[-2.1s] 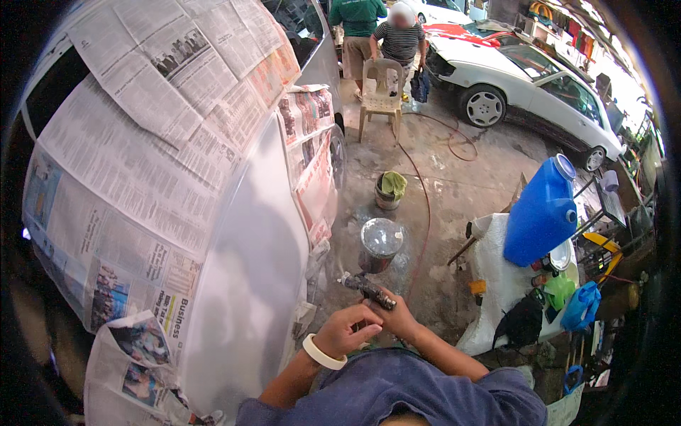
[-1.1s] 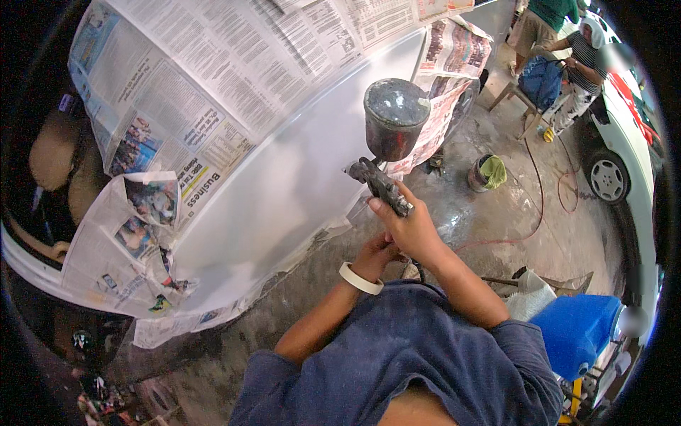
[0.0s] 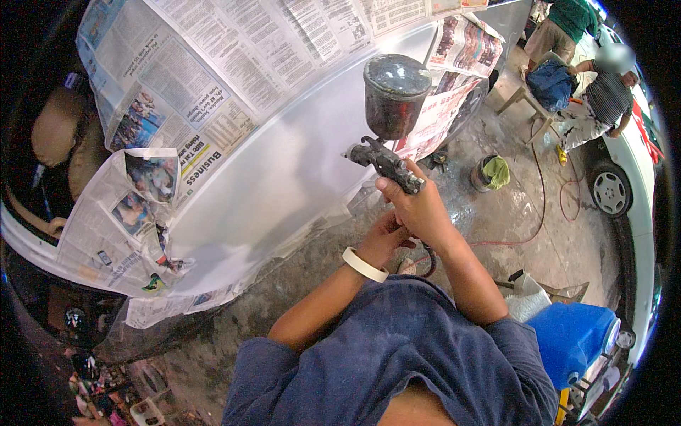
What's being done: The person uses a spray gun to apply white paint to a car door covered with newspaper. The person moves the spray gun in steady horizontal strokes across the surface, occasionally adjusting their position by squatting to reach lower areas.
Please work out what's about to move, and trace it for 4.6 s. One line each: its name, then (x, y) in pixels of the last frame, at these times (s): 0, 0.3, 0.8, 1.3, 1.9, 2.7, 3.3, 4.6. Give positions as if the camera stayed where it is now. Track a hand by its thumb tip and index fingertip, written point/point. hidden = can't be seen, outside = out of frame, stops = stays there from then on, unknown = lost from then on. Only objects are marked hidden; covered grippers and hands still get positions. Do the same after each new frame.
paint spray gun with cup: (388, 133) (427, 108) (411, 98) (423, 74) (436, 23) (348, 78) (455, 132) (388, 199)
red air hose: (431, 262) (440, 261) (442, 263) (456, 253) (468, 228) (463, 246) (453, 270) (439, 269)
left hand: (414, 224)/(417, 217) (410, 251)/(415, 232) (408, 270)/(415, 249) (404, 281)/(411, 255) (405, 293)/(413, 267) (421, 290)/(425, 266) (441, 225)/(445, 217) (392, 273)/(397, 269)
right hand: (380, 182)/(389, 175) (407, 153)/(417, 149) (395, 146)/(406, 148) (410, 116)/(417, 124) (423, 48)/(430, 61) (360, 122)/(373, 130) (431, 174)/(438, 169) (374, 239)/(384, 233)

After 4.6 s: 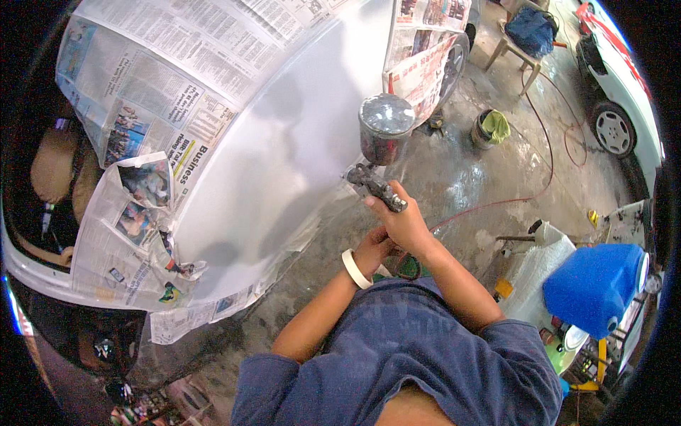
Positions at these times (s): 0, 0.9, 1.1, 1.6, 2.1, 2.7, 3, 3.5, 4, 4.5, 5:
paint spray gun with cup: (380, 159) (383, 177) (395, 167) (414, 162) (432, 160) (427, 169) (438, 173) (430, 178) (419, 182) (411, 183) (396, 189)
red air hose: (447, 219) (404, 292) (400, 292) (424, 269) (433, 247) (415, 240) (415, 239) (415, 234) (416, 236) (416, 242) (415, 245)
left hand: (400, 236)/(406, 231) (374, 280)/(374, 268) (371, 294)/(369, 284) (375, 320)/(371, 320) (415, 251)/(417, 244) (420, 217)/(424, 215) (423, 214)/(427, 213) (420, 218)/(423, 215) (417, 221)/(420, 219) (413, 221)/(416, 218) (405, 223)/(406, 220)
right hand: (371, 200)/(382, 192) (372, 212)/(382, 210) (380, 203)/(390, 200) (399, 196)/(411, 193) (415, 190)/(424, 189) (414, 198)/(417, 198) (420, 197)/(422, 196) (414, 203)/(416, 199) (408, 209)/(411, 205) (401, 209)/(405, 204) (392, 213)/(393, 205)

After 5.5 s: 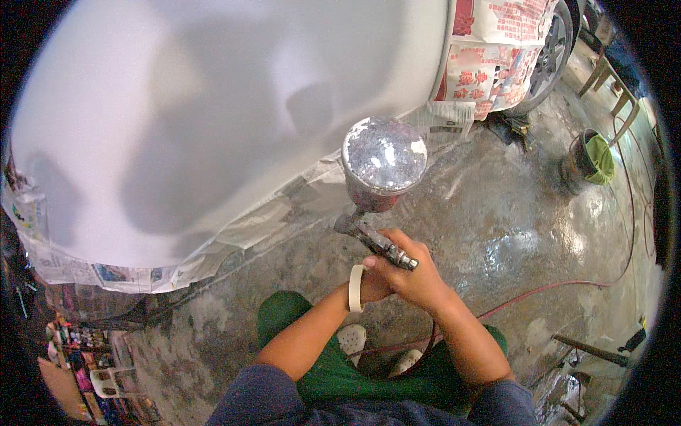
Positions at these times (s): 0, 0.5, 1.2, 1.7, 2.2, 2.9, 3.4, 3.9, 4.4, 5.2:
paint spray gun with cup: (373, 204) (436, 192) (458, 186) (479, 179) (447, 183) (481, 182) (487, 185) (455, 202) (407, 176) (334, 197)
red air hose: (431, 341) (437, 349) (442, 341) (441, 337) (443, 336) (447, 345) (458, 352) (443, 359) (435, 346) (388, 357)
right hand: (365, 263)/(377, 241) (410, 242)/(424, 230) (429, 228)/(442, 226) (447, 210)/(455, 213) (421, 221)/(432, 222) (445, 218)/(459, 219) (445, 236)/(468, 226) (417, 262)/(441, 241) (380, 249)/(388, 210) (316, 261)/(335, 241)

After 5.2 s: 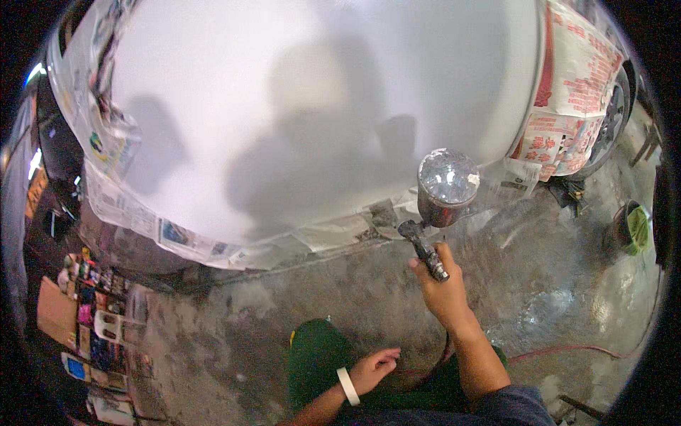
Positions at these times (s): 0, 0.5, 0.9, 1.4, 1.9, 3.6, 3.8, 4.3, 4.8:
paint spray gun with cup: (436, 218) (332, 247) (399, 262) (405, 270) (339, 277) (372, 260) (312, 264) (412, 267) (385, 264)
red air hose: (444, 355) (355, 369) (347, 379) (341, 380) (297, 358) (307, 362) (290, 361) (318, 386) (305, 382)
left hand: (396, 364)/(400, 352) (395, 322)/(398, 317) (402, 326)/(407, 319) (390, 324)/(396, 318) (403, 333)/(409, 328) (385, 334)/(387, 327) (382, 333)/(385, 326) stops
right hand: (412, 265)/(427, 253) (317, 291)/(338, 280) (363, 295)/(378, 295) (372, 296)/(382, 299) (310, 313)/(329, 312) (329, 302)/(353, 298) (282, 313)/(308, 301) (363, 300)/(379, 304) (335, 299)/(358, 297)

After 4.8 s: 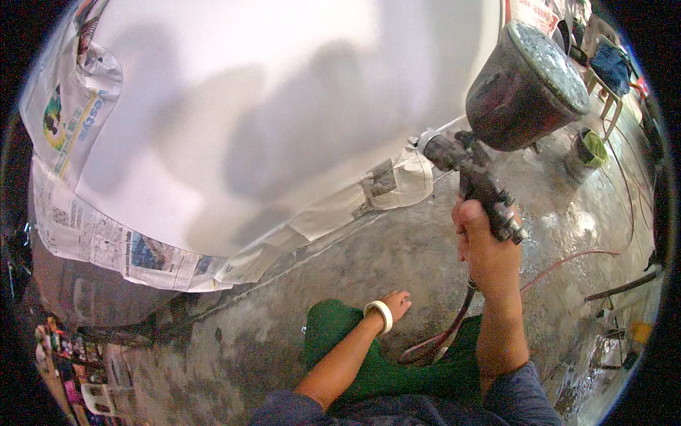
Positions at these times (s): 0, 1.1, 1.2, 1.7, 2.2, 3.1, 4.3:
paint spray gun with cup: (498, 138) (468, 150) (498, 144) (524, 141) (364, 229) (301, 254) (342, 238)
red air hose: (447, 337) (429, 330) (437, 330) (438, 328) (404, 335) (369, 339) (366, 343)
left hand: (409, 303)/(406, 295) (406, 304)/(404, 297) (408, 304)/(406, 297) (416, 299)/(415, 292) (354, 279)/(355, 279) (334, 327)/(319, 316) (317, 311)/(323, 309)
right hand: (455, 202)/(465, 201) (419, 223)/(435, 204) (453, 204)/(458, 203) (489, 184)/(479, 187) (357, 269)/(360, 248) (306, 289)/(312, 272) (326, 283)/(338, 271)

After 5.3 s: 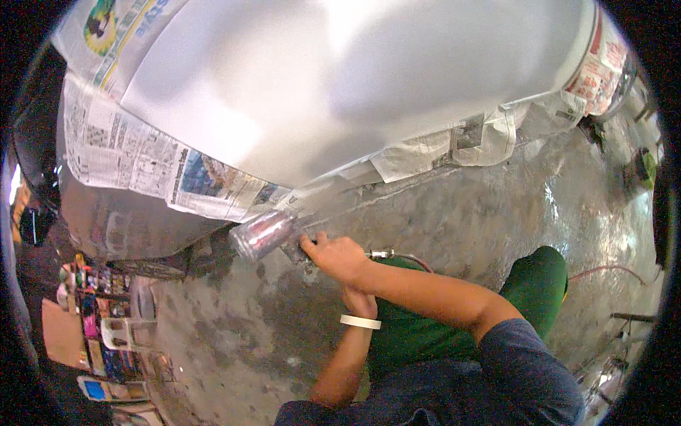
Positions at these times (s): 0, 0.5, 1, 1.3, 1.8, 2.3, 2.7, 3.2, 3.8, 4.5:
paint spray gun with cup: (285, 235) (292, 234) (326, 234) (431, 199) (533, 64) (51, 179) (58, 218) (90, 229) (79, 179) hidden
red air hose: (419, 262) (421, 263) (608, 271) (593, 261) hidden hidden hidden hidden hidden hidden
left hand: (346, 272)/(355, 265) (350, 274)/(357, 263) (393, 265)/(388, 255) (423, 284)/(423, 282) (428, 336)/(427, 329) (260, 331)/(266, 329) (220, 335)/(223, 333) (222, 335)/(228, 328) (221, 321)/(228, 313) (212, 310)/(221, 303)
right hand: (323, 256)/(307, 237) (319, 254)/(319, 244) (369, 263)/(349, 236) (431, 256)/(435, 229) outside/(544, 179) (39, 287)/(44, 226) (54, 281)/(53, 235) (91, 290)/(87, 241) (66, 258)/(83, 242) (48, 162)/(76, 176)

